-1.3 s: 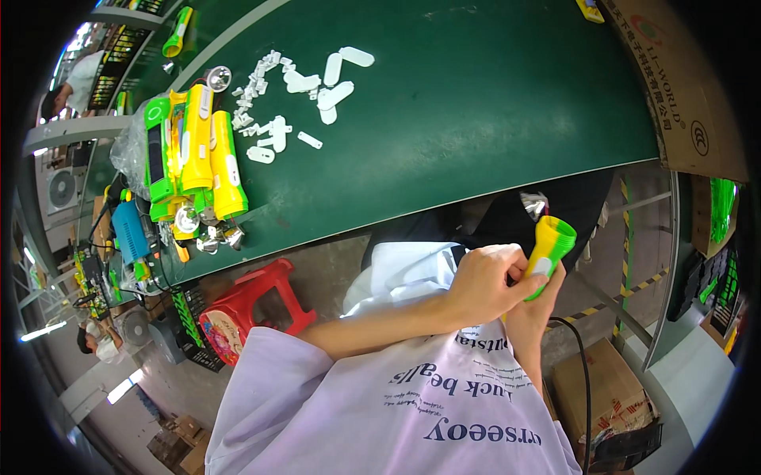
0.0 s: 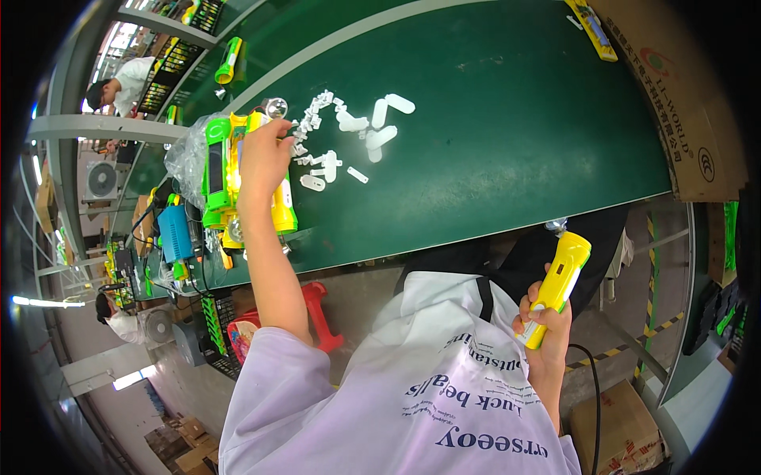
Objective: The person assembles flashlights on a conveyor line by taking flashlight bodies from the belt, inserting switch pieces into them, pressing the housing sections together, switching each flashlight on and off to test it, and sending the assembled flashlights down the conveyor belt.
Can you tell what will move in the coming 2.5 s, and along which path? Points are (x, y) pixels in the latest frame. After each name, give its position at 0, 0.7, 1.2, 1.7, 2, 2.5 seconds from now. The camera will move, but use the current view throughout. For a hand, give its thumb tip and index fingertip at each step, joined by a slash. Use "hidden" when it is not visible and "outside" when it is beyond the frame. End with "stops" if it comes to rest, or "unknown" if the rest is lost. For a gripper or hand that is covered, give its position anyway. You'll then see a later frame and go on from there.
yellow and green flashlight: (555, 289) (545, 298) (548, 301) (542, 301) stops
small white switch piece: hidden (456, 217) (547, 271) (546, 286) stops
left hand: (290, 140)/(288, 127) (449, 209)/(462, 209) (546, 270)/(549, 263) (542, 281)/(545, 275) (542, 281)/(545, 271) (542, 285)/(534, 275)
right hand: (537, 314)/(548, 266) (527, 337)/(529, 268) (531, 334)/(530, 296) (521, 336)/(522, 299) (521, 337)/(521, 298) (521, 339)/(520, 293)

